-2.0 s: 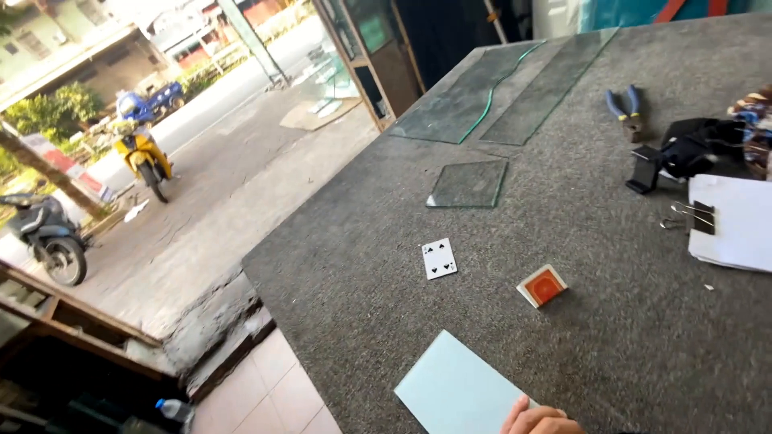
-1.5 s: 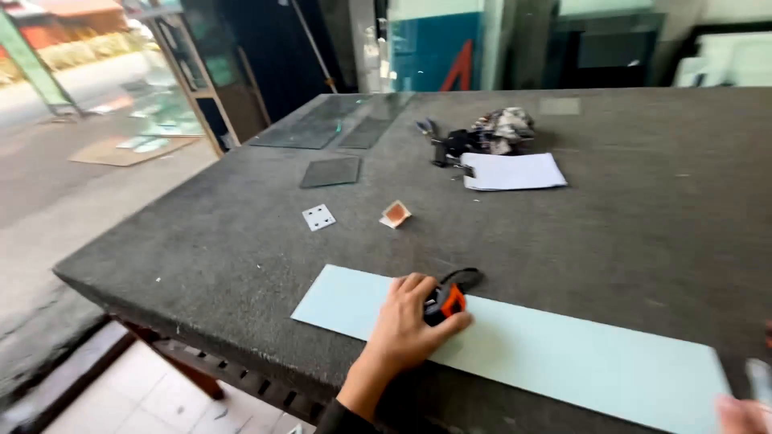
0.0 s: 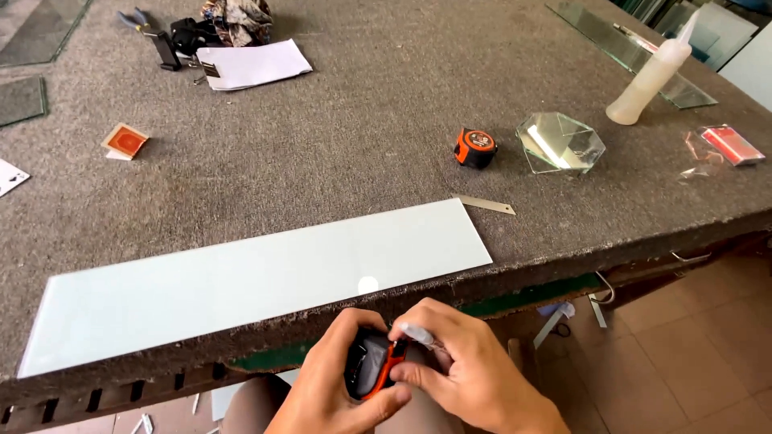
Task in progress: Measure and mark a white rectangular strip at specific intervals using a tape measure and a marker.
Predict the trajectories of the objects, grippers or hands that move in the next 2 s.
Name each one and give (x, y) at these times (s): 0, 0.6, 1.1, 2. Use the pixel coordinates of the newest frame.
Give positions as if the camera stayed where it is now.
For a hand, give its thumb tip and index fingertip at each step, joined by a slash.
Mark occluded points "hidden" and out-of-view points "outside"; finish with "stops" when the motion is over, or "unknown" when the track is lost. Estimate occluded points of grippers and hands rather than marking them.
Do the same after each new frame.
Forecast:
black and orange tape measure with strap: (373, 365) (27, 280) outside outside
white marker with green band: (421, 335) (529, 175) (484, 175) (505, 169)
left hand: (407, 388)/(388, 338) (69, 268)/(67, 259) outside/(10, 274) outside
right hand: (389, 370)/(394, 345) (499, 197)/(507, 212) (458, 204)/(462, 200) (484, 194)/(482, 186)

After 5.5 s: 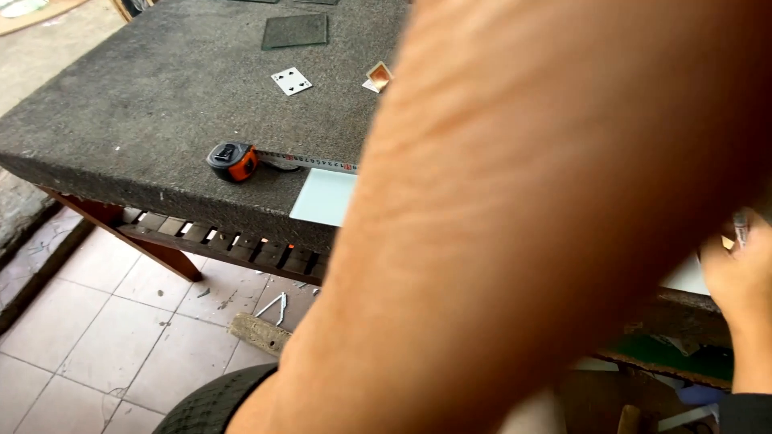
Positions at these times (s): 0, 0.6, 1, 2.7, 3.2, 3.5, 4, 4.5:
white marker with green band: hidden (599, 219) (634, 230) hidden hidden hidden outside outside
left hand: (591, 352)/(546, 96) (560, 224)/(565, 195) (579, 235)/(569, 242) (473, 338)/(481, 324) (453, 313)/(475, 303) unknown

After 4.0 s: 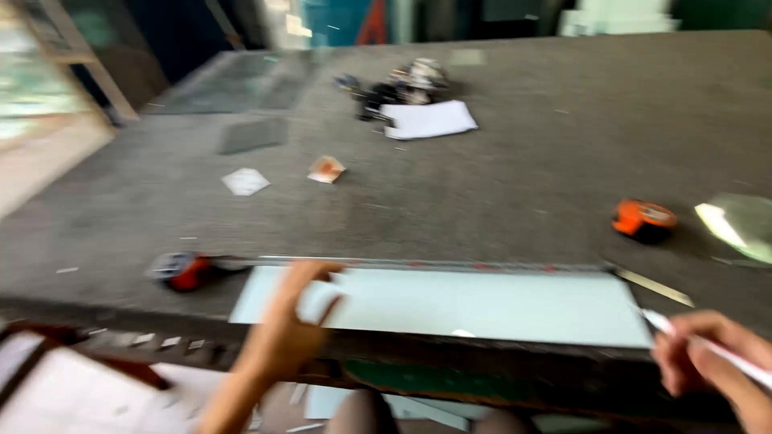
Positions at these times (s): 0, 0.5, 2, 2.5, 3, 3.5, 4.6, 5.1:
black and orange tape measure with strap: (181, 271) (181, 271) (344, 278) (341, 280) (342, 280) (339, 277) (276, 272) (274, 276)
white marker with green band: (712, 348) (685, 282) (633, 267) (633, 266) (633, 266) (641, 259) (562, 256) (559, 261)
left hand: (341, 299)/(345, 274) (495, 289)/(502, 268) (514, 264)/(504, 264) (512, 264)/(502, 263) (511, 266)/(500, 263) (509, 266)/(499, 263) (422, 267)/(415, 262) (422, 267)/(415, 262)
right hand: (695, 351)/(666, 339) (632, 273)/(626, 265) (581, 260)/(600, 277) (580, 260)/(604, 274) (580, 259)/(607, 272) (590, 252)/(612, 265) (521, 251)/(537, 264) (519, 257)/(534, 270)

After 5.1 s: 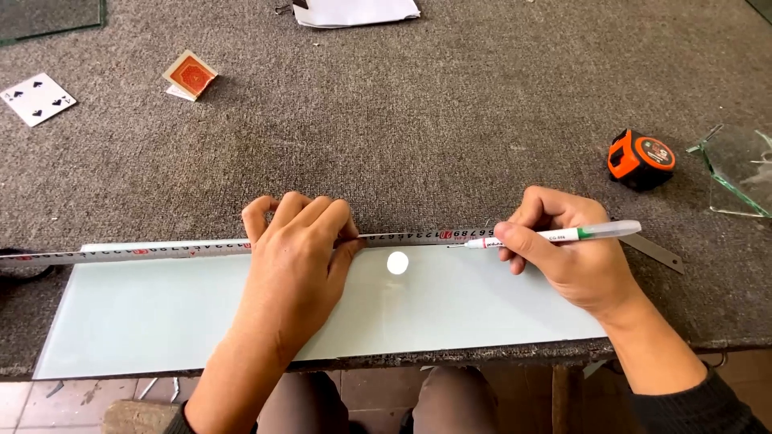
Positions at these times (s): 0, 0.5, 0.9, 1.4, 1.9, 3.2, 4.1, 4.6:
black and orange tape measure with strap: (133, 253) (143, 253) (143, 253) (143, 253) (142, 253) outside outside outside
white marker with green band: (552, 236) (551, 235) (550, 235) (549, 236) (552, 234) (459, 241) (449, 241) (447, 240)
left hand: (358, 245)/(346, 241) (358, 244)/(347, 242) (358, 244)/(347, 243) (358, 245)/(346, 243) (358, 245)/(347, 242) (278, 241)/(267, 246) stops
right hand: (496, 228)/(516, 246) (494, 225)/(512, 246) (494, 226)/(513, 246) (493, 225)/(511, 245) (496, 225)/(514, 244) (414, 234)/(432, 245) (408, 235)/(431, 250) (407, 235)/(432, 251)

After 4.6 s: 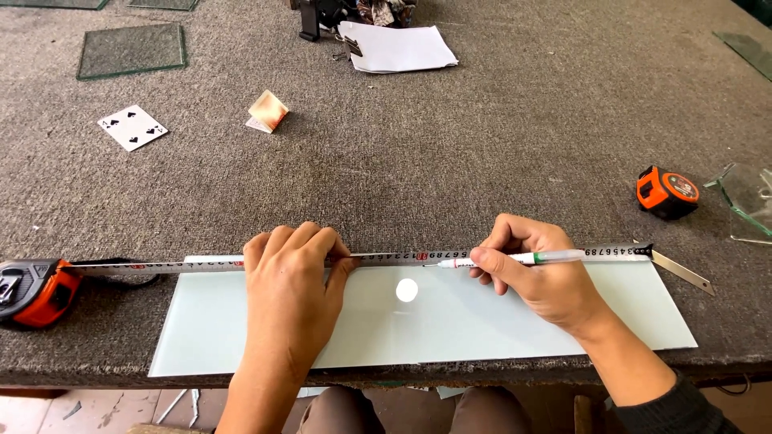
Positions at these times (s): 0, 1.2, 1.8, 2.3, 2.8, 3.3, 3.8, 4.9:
black and orange tape measure with strap: (36, 294) (14, 296) (16, 293) (13, 292) (13, 291) (12, 292) (17, 291) (24, 289)
white marker with green band: (510, 259) (448, 251) (423, 251) (421, 251) (422, 253) (422, 252) (426, 247) (321, 246)
left hand: (352, 259)/(341, 266) (313, 254)/(326, 255) (296, 257)/(294, 258) (293, 258)/(292, 258) (293, 258)/(292, 258) (292, 258)/(293, 258) (258, 257)/(254, 254) (195, 256)/(191, 257)
right hand: (472, 254)/(495, 268) (410, 246)/(433, 260) (383, 244)/(400, 257) (382, 244)/(399, 257) (382, 245)/(401, 257) (382, 247)/(401, 258) (387, 240)/(406, 257) (277, 241)/(297, 254)

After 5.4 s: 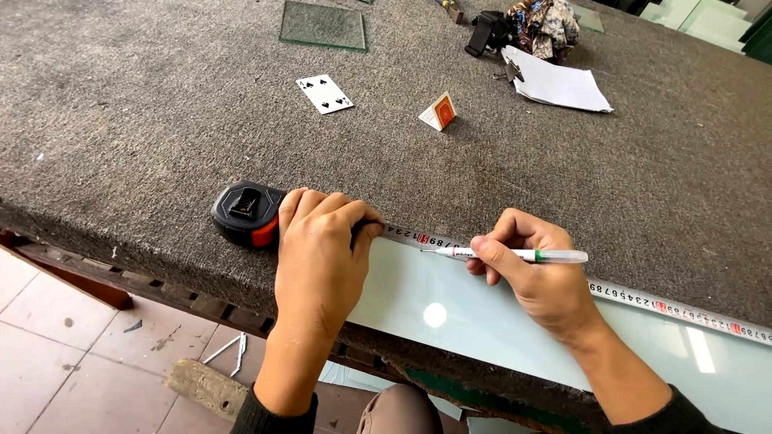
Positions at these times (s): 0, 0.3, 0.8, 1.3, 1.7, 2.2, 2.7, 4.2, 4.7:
black and orange tape measure with strap: (250, 215) (249, 214) (245, 217) (249, 227) (278, 214) (247, 209) (270, 224) (255, 237) hidden
white marker with green band: (511, 254) (511, 256) (511, 256) outside outside outside outside outside (611, 364)
left hand: (383, 229)/(378, 229) (382, 228)/(378, 228) (376, 234)/(376, 230) (347, 227)/(348, 227) (308, 211)/(309, 211) (279, 210)/(282, 205) (302, 222)/(303, 225) (286, 236)/(286, 236) unknown
right hand: (469, 239)/(482, 256) (469, 238)/(481, 257) (476, 240)/(485, 258) outside outside outside outside outside (575, 373)/(604, 366)

